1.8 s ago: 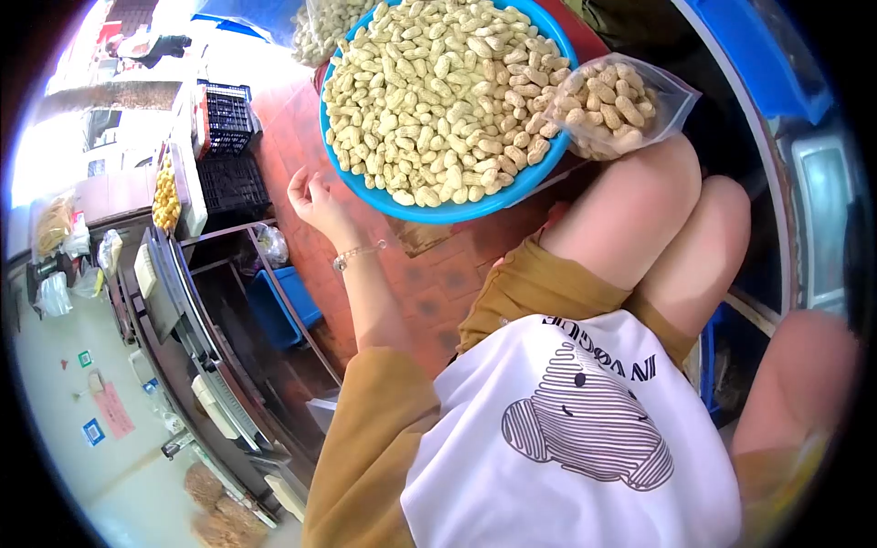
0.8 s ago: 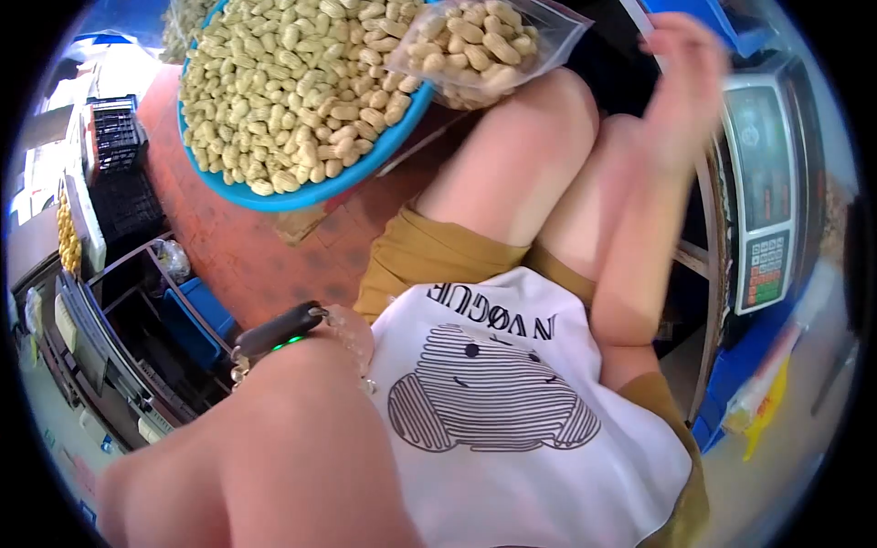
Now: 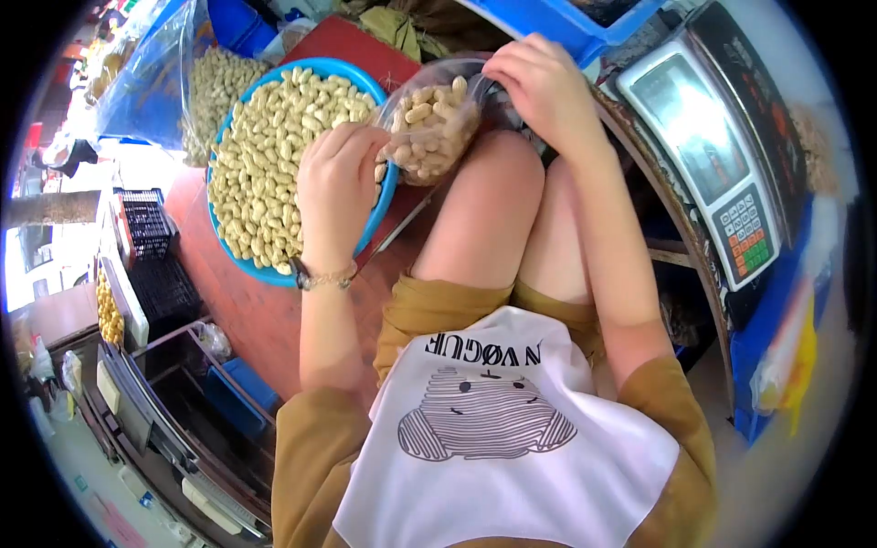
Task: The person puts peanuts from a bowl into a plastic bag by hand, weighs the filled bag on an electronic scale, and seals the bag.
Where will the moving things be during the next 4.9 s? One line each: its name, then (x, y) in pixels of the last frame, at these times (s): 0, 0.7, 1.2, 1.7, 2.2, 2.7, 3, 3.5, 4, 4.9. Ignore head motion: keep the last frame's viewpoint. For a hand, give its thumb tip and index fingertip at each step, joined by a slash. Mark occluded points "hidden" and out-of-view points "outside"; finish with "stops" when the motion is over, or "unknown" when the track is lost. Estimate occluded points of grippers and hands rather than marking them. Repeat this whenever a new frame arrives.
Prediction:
clear zip bag of peanuts: (432, 123) (423, 128) (425, 145) hidden (795, 119) (773, 96) stops
left hand: (374, 149)/(378, 143) (356, 144)/(360, 133) (340, 161)/(331, 142) (788, 102)/(728, 8) (778, 60)/(745, 55) (714, 13)/(700, 12) (694, 6)/(686, 7) (693, 17)/(692, 21) (683, 13)/(682, 13) (673, 96)/(680, 89)
right hand: (499, 79)/(495, 72) (454, 112)/(446, 64) (446, 119)/(454, 116) unknown

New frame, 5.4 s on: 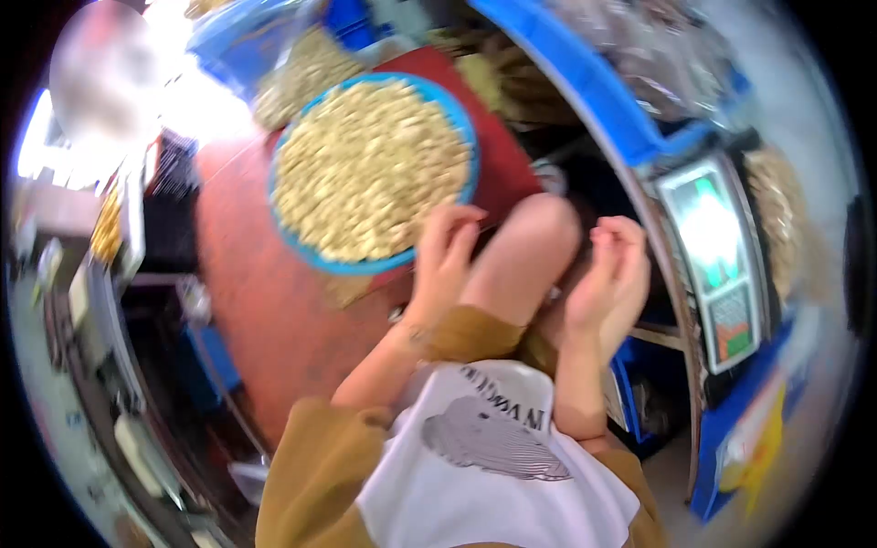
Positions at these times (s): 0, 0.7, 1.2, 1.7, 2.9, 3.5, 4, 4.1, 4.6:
clear zip bag of peanuts: (777, 219) (777, 219) (793, 211) (690, 311) (613, 238) (637, 256) (599, 232) (603, 234) (499, 191)
left hand: (469, 228)/(476, 219) (780, 320)/(795, 339) (814, 307)/(819, 310) (771, 254)/(761, 248) (589, 325)/(596, 183) (609, 306)/(617, 178) (573, 299)/(562, 187) (572, 291)/(553, 189) (508, 232)/(469, 190)
right hand: (608, 234)/(607, 223) (803, 335)/(800, 310) (824, 301)/(808, 278) (762, 322)/(778, 317) (607, 252)/(665, 199) (674, 295)/(704, 235) (669, 257)/(676, 233) (683, 257)/(683, 241) (539, 148)/(535, 139)

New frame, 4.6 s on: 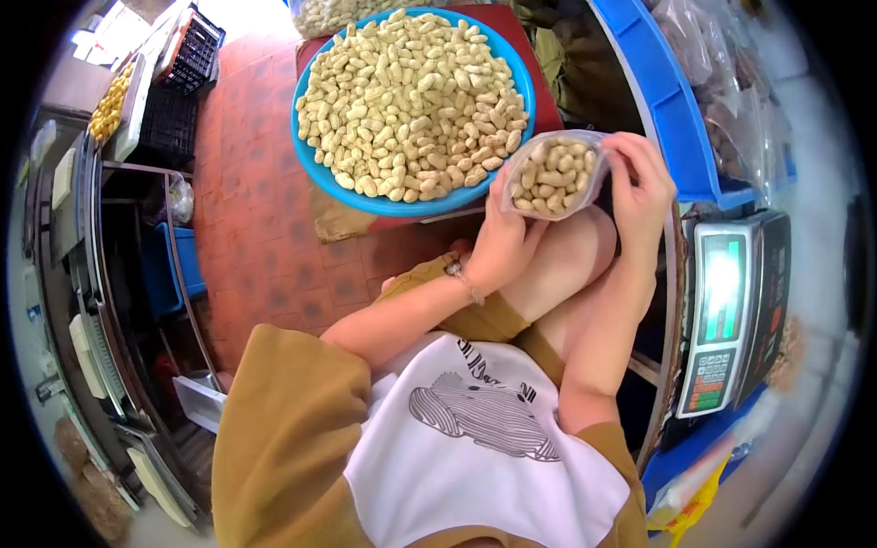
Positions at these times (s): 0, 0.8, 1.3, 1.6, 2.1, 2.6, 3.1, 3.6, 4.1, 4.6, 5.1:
clear zip bag of peanuts: (555, 175) (557, 143) stops
handful of peanuts: hidden hidden hidden hidden hidden hidden (399, 81) (406, 94) (405, 92) (413, 98) (426, 99)
left hand: (546, 219)/(525, 163) (445, 98)/(428, 47) (435, 95)/(437, 66) (437, 88)/(434, 66) (390, 52)/(401, 48) (373, 73)/(386, 68) (374, 65)/(384, 55) (354, 80)/(374, 58) (349, 82)/(360, 50) (362, 85)/(373, 54) (371, 82)/(389, 59)
right hand: (616, 151)/(615, 141) (579, 96)/(593, 67) (444, 57)/(448, 47) (412, 71)/(428, 54) (391, 80)/(416, 54) (390, 104)/(406, 76) (413, 56)/(402, 47) (454, 69)/(431, 52) (456, 69)/(438, 47) (463, 85)/(442, 65) (480, 78)/(453, 51)

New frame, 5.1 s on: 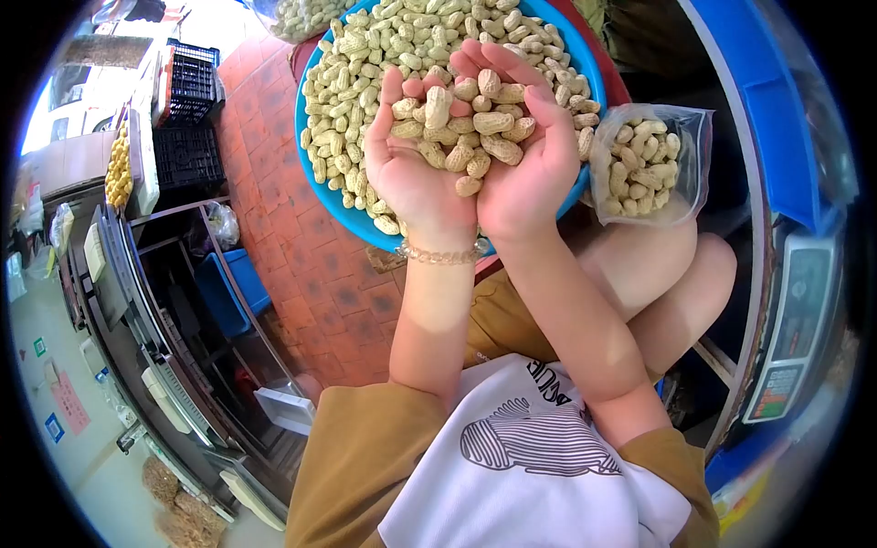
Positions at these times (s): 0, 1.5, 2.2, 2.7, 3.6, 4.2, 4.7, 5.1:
handful of peanuts: (463, 126) (675, 218) hidden hidden hidden hidden hidden hidden
handful of peanuts: hidden hidden hidden hidden hidden (403, 108) (409, 120) (433, 121)
left hand: (378, 112)/(394, 72) (654, 169)/(680, 156) (665, 207)/(673, 151) (341, 92)/(374, 69) (426, 91)/(389, 73) (370, 96)/(372, 68) (370, 102)/(391, 71) (367, 117)/(389, 72)
right hand: (540, 89)/(486, 45) (726, 189)/(706, 164) (749, 199)/(718, 139) (542, 93)/(512, 43) (406, 74)/(423, 63) (407, 81)/(403, 90) (424, 80)/(408, 87) (481, 76)/(441, 59)

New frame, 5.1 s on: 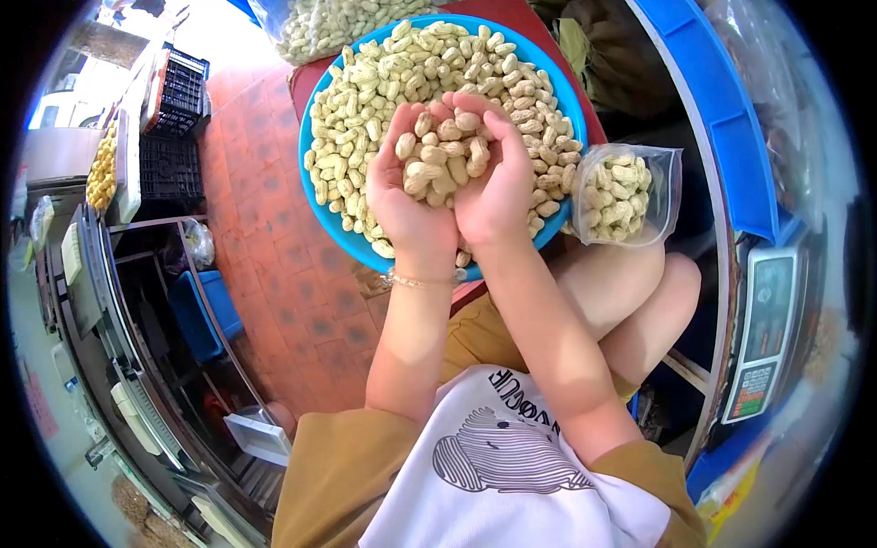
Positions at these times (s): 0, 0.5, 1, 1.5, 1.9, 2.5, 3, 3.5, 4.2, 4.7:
handful of peanuts: (444, 153) (445, 149) (451, 157) (456, 165) (457, 163) (449, 166) (444, 167) (451, 166) (463, 169) (450, 171)
left hand: (384, 144)/(404, 105) (376, 149)/(383, 108) (385, 144)/(389, 107) (390, 153)/(395, 111) (390, 157)/(388, 114) (385, 151)/(380, 113) (375, 154)/(377, 109) (375, 153)/(383, 103) (394, 153)/(403, 111) (378, 159)/(378, 119)
right hand: (490, 117)/(457, 98) (507, 116)/(471, 85) (520, 120)/(484, 88) (513, 110)/(500, 117) (514, 112)/(505, 100) (521, 134)/(518, 126) (515, 132)/(523, 132) (530, 133)/(533, 134) (541, 135)/(542, 129) (524, 145)/(523, 143)

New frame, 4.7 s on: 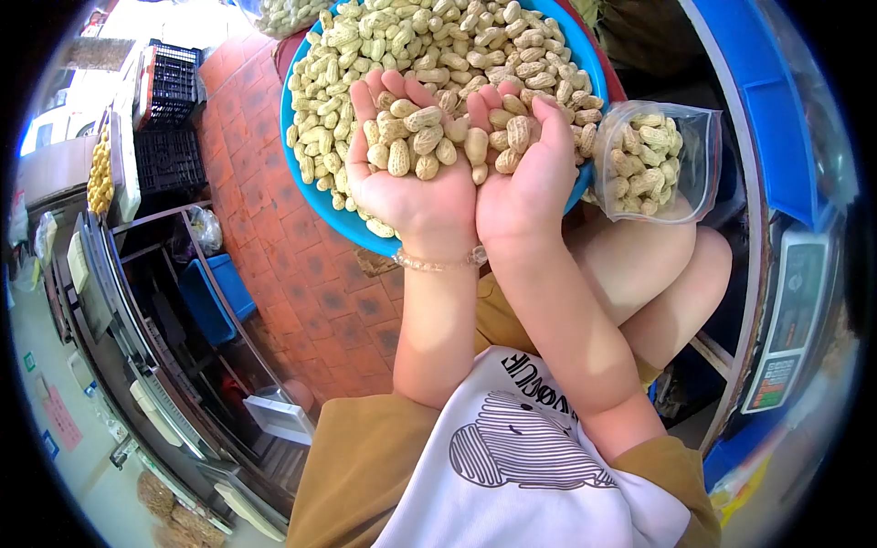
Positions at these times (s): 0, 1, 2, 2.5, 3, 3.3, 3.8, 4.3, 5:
clear zip bag of peanuts: (654, 162) (654, 162) (654, 162) (654, 162) (654, 162) (654, 162) (654, 162) (654, 162) (647, 144)
handful of peanuts: (447, 136) (512, 156) (463, 41) (588, 143) (702, 170) (699, 164) (699, 161) hidden hidden
left hand: (360, 128)/(356, 82) (397, 123)/(408, 41) outside (469, 102)/(529, 0) (662, 106)/(697, 89) (669, 95)/(694, 79) (685, 95)/(704, 80) (719, 129)/(735, 121) (616, 240)/(634, 220)
right hand: (534, 102)/(533, 99) (645, 137)/(578, 57) outside (686, 134)/(649, 47) (746, 163)/(744, 133) (745, 159)/(743, 131) (759, 161)/(759, 141) (771, 174)/(773, 153) (673, 178)/(672, 168)

